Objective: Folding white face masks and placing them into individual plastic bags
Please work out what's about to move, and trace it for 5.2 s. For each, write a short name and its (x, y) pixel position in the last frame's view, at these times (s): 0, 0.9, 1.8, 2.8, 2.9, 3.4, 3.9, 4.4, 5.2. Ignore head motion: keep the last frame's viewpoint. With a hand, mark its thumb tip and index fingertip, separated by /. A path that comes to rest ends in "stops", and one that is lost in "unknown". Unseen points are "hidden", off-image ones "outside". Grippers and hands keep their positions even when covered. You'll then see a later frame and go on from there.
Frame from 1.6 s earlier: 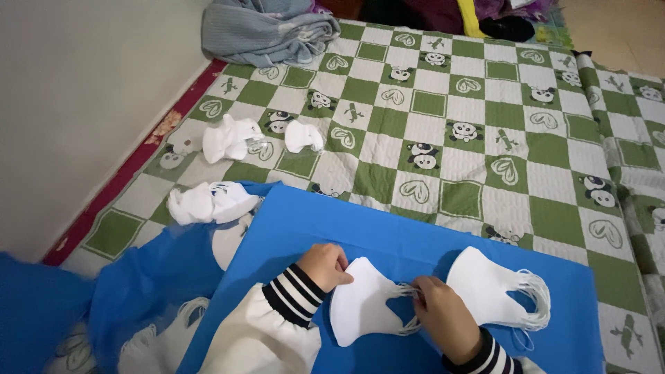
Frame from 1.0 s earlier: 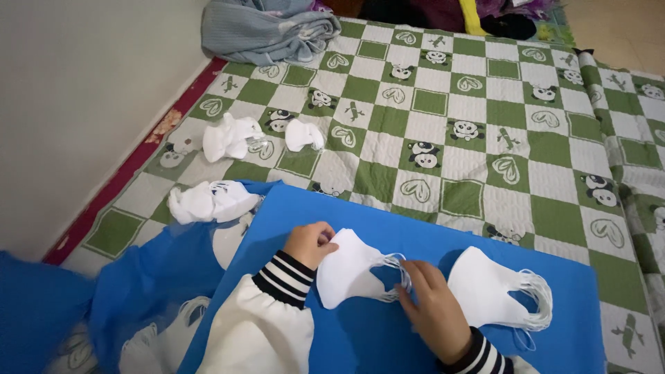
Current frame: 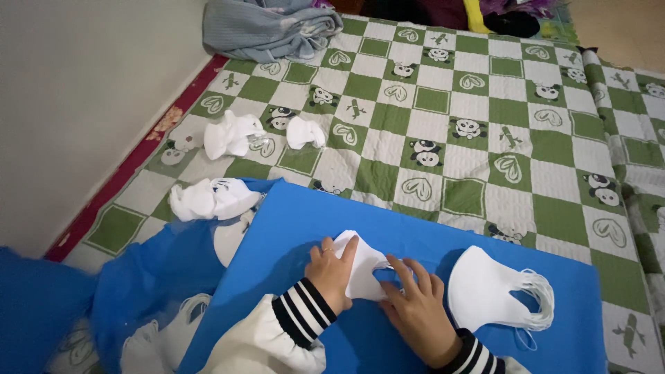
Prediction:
white folded face mask: (483, 287) (483, 287) (483, 287) (483, 287) (483, 287) (483, 287) (480, 291) (485, 289) (409, 316)
left hand: (348, 305)/(353, 237) (350, 304)/(349, 242) (345, 273)/(341, 254) (372, 309)/(385, 282) (378, 310)/(389, 287) (384, 300)/(384, 290) (378, 314)/(403, 283) (377, 294)/(391, 270) (382, 312)/(402, 265)
right hand: (383, 303)/(383, 287) (415, 309)/(405, 288) (501, 278)/(498, 258) (500, 280)/(503, 256) (500, 280)/(501, 255) (500, 278)/(500, 255) (501, 276)/(501, 264) (512, 269)/(505, 265) (449, 304)/(439, 289)

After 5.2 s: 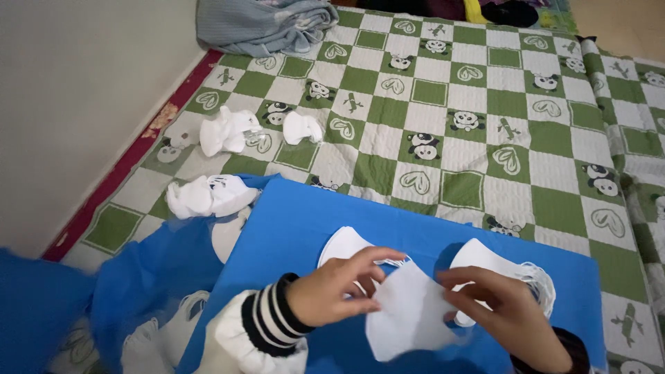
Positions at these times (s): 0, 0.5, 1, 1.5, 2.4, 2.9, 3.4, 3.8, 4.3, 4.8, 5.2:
white folded face mask: (407, 311) (353, 271) (352, 268) (349, 268) (350, 267) (350, 267) (350, 267) (350, 267) (350, 267) hidden hidden
white folded face mask: (484, 265) (484, 265) (484, 265) (484, 265) (484, 265) (481, 281) (486, 276) (486, 268) (402, 311) (342, 271) (344, 267)
left hand: (381, 307)/(400, 259) (326, 267)/(336, 255) (328, 266)/(337, 252) (325, 263)/(337, 248) (325, 261)/(336, 246) (331, 257)/(337, 229) (335, 252)/(335, 220) (350, 250)/(347, 231) (387, 312)/(398, 306) (339, 263)/(339, 259) (332, 258)/(339, 234)
right hand: (448, 298)/(438, 283) (414, 284)/(414, 263) (405, 278)/(396, 270) (409, 284)/(398, 279) (503, 275)/(511, 250) (503, 272)/(508, 264) (518, 261)/(517, 256) (534, 282)/(535, 278) (456, 327)/(454, 307) (441, 286)/(443, 246) (420, 274)/(424, 247)

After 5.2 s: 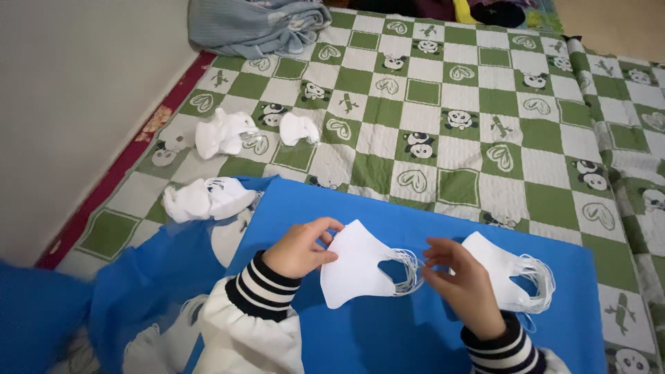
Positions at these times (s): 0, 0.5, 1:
left hand: (336, 256)/(342, 232) (327, 256)/(330, 249) (334, 257)/(328, 245)
right hand: (423, 270)/(426, 243) (409, 263)/(407, 248) (412, 262)/(412, 249)

